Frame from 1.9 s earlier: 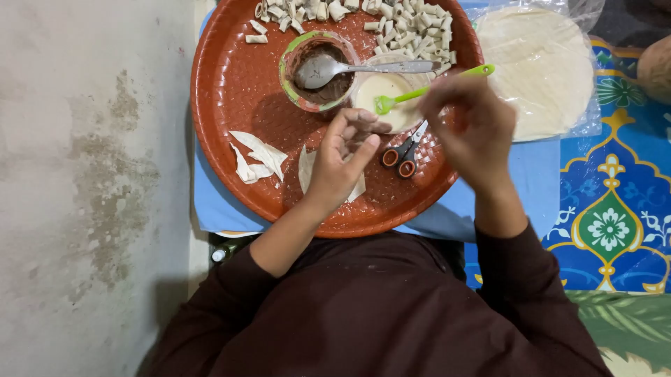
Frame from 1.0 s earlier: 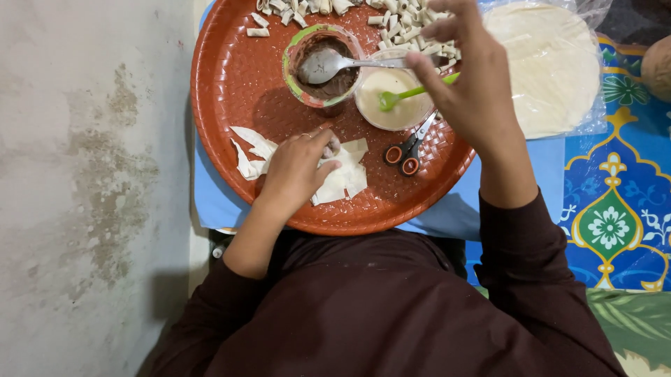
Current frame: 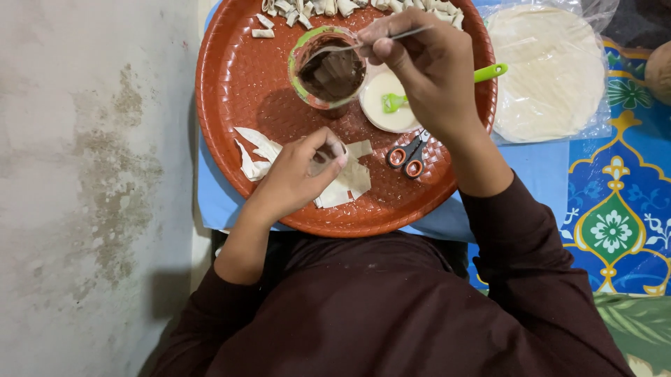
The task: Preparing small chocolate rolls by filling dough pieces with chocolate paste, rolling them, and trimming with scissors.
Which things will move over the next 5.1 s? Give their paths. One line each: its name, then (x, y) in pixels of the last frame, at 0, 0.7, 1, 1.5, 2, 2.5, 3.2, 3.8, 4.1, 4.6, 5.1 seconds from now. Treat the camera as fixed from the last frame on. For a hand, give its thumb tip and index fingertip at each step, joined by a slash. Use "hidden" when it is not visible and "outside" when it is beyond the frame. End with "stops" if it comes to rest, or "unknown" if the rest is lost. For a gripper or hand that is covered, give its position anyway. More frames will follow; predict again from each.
metal spoon: (367, 43) (365, 47) (368, 45) (393, 35) (449, 64) (427, 125) (422, 130) (390, 60) (371, 60) stops
small white dough piece: (330, 153) (344, 135) (345, 136) (340, 137) (348, 145) (356, 142) (359, 140) (361, 143) (358, 142) (363, 140) (370, 134)
left hand: (345, 159)/(337, 161) (342, 144)/(338, 141) (339, 141)/(337, 140) (337, 143)/(333, 144) (341, 141)/(326, 138) (349, 145)/(340, 121) (349, 148)/(341, 120) (352, 148)/(339, 132) (348, 146)/(338, 135) (353, 146)/(357, 122) (356, 144)/(362, 123)
right hand: (377, 42)/(371, 39) (383, 21)/(374, 34) outside/(383, 21) outside (518, 26)/(497, 40) (496, 113)/(483, 114) (485, 121)/(476, 118) (444, 50)/(442, 49) (403, 79)/(431, 28) (375, 152)/(380, 150) (385, 147)/(389, 147)

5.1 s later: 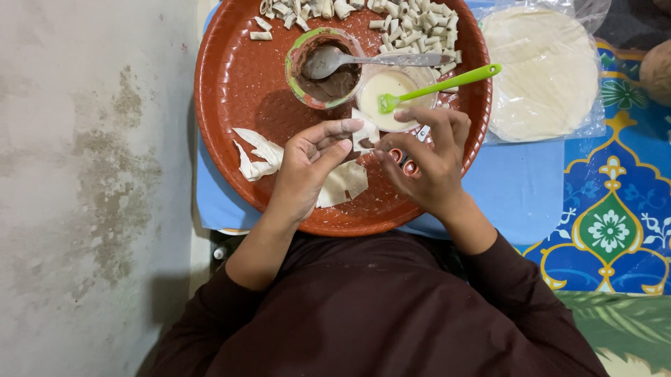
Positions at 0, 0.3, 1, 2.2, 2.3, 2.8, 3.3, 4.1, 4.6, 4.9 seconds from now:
small white dough piece: (365, 133) (367, 134) (367, 134) (368, 134) (368, 134) (367, 131) (369, 133) (366, 134) (372, 130) (381, 131)
left hand: (351, 143)/(357, 122) (356, 147)/(362, 128) (371, 149)/(366, 133) (358, 148)/(366, 136) (358, 149)/(365, 136) (356, 145)/(362, 132) (360, 152)/(358, 126) (363, 153)/(353, 127) (371, 143)/(353, 117) (380, 139)/(369, 125)
right hand: (380, 145)/(384, 146) (376, 141)/(389, 143) (374, 144)/(388, 147) (374, 146)/(379, 144) (374, 146)/(379, 142) (370, 141)/(374, 145) (375, 141)/(379, 146) (377, 136)/(376, 143) (392, 145)/(397, 137) (449, 97)/(501, 70)

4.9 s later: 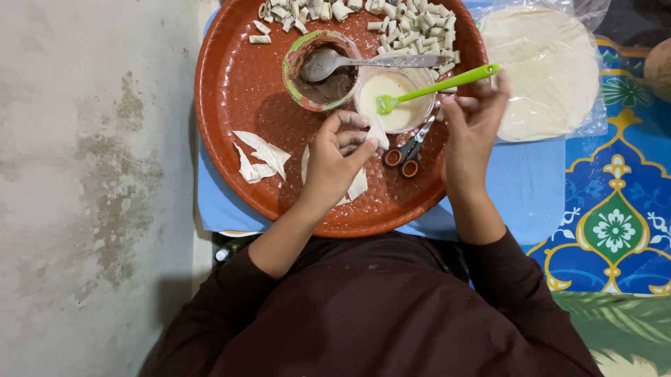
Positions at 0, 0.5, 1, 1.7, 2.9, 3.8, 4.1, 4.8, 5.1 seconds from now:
green silicone brush: (437, 87) (452, 95) (464, 101) (460, 96) (466, 92) (440, 89) stops
left hand: (377, 141)/(365, 128) (375, 136)/(361, 132) (371, 135)/(358, 130) (375, 134)/(357, 135) (372, 136)/(354, 137) (374, 137)/(357, 139) stops
right hand: (446, 99)/(498, 70) (480, 87)/(477, 85) (496, 85)/(495, 81) (492, 76)/(485, 75) (504, 76)/(499, 74) (448, 89)/(516, 58) (379, 140)/(389, 140) (386, 131)/(387, 139) (383, 130)/(388, 134)

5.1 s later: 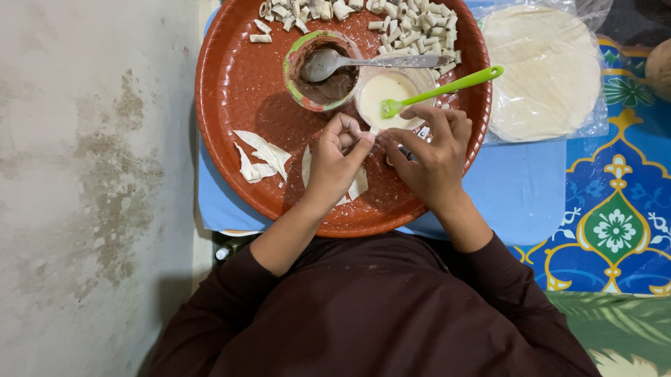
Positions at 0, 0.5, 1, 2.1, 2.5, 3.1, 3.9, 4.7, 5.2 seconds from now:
small white dough piece: (374, 132) (372, 133) (375, 133) (372, 137) (370, 140) (411, 128) hidden hidden hidden
white dough strip: hidden hidden hidden hidden hidden hidden (347, 151) (354, 172) (327, 173)
left hand: (369, 137)/(360, 135) (363, 140)/(358, 136) (364, 140)/(360, 135) (364, 146)/(362, 136) (357, 157)/(360, 131) (366, 158)/(374, 133) (338, 171)/(326, 153) (353, 186)/(341, 182) (306, 177)/(310, 176)
right hand: (384, 130)/(389, 134) (380, 133)/(388, 137) (385, 131)/(389, 135) (381, 136)/(387, 136) (378, 136)/(379, 140) (418, 126)/(409, 141) outside/(492, 9) (384, 151)/(365, 132) (360, 169)/(346, 170)

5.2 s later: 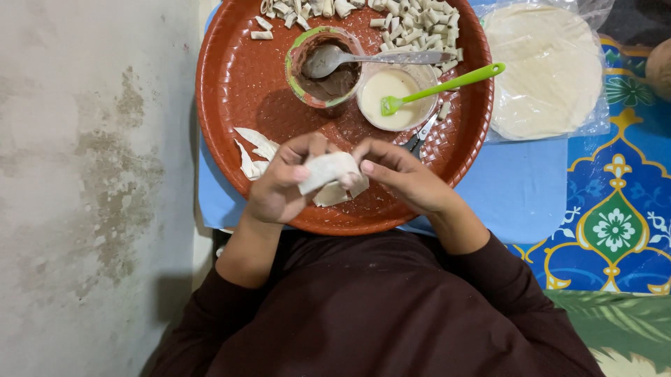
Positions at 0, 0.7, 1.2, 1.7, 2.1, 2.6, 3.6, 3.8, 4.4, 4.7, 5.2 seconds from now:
black and orange scissors: (416, 142) (416, 142) (409, 148) (403, 163) (405, 156) (425, 155) (428, 180) (417, 176) (403, 165) (426, 158) (401, 153)
white dough strip: (330, 170) (361, 159) (340, 141) (346, 142) (348, 142) (346, 140) (357, 148) (362, 155) (365, 156) (372, 151) (346, 149)
left hand: (310, 173)/(314, 172) (349, 163)/(339, 150) (349, 150)/(344, 134) (347, 150)/(340, 121) (338, 146)/(342, 120) (339, 149)/(343, 119) (360, 163)/(361, 134) (362, 170)/(367, 140) (363, 173)/(372, 146) (368, 173)/(379, 152) (348, 152)/(350, 139)
right hand: (362, 166)/(348, 167) (368, 171)/(376, 155) (399, 151)/(409, 151) (396, 166)/(404, 160) (402, 174)/(416, 160) (423, 174)/(436, 150) (436, 214)/(419, 186) (426, 209)/(428, 188) (421, 203)/(422, 190) (451, 182)/(446, 170) (419, 174)/(421, 159)

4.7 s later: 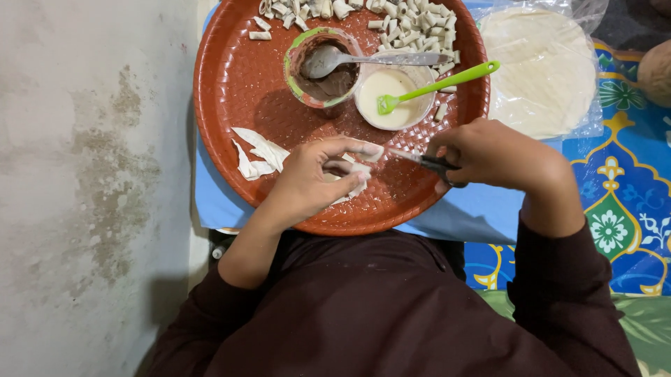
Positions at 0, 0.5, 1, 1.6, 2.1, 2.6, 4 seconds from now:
metal spoon: (363, 59) (363, 59) (363, 59) (375, 43) (373, 49) (370, 53) (425, 117)
black and orange scissors: (424, 160) (398, 155) stops
white dough strip: (370, 153) (345, 151) (340, 144) (343, 139) (337, 138) (332, 145) (338, 138)
left hand: (366, 175)/(377, 154) (346, 154)/(348, 141) (340, 155)/(339, 128) (343, 156)/(349, 140) (337, 152)/(337, 125) (339, 149)/(326, 116) (328, 141)/(319, 128)
right hand: (448, 184)/(443, 172) (416, 176)/(418, 161) (388, 84)/(399, 48) (388, 48)/(377, 43) (376, 48)/(373, 50) (367, 51)/(368, 59) (489, 107)/(465, 115)

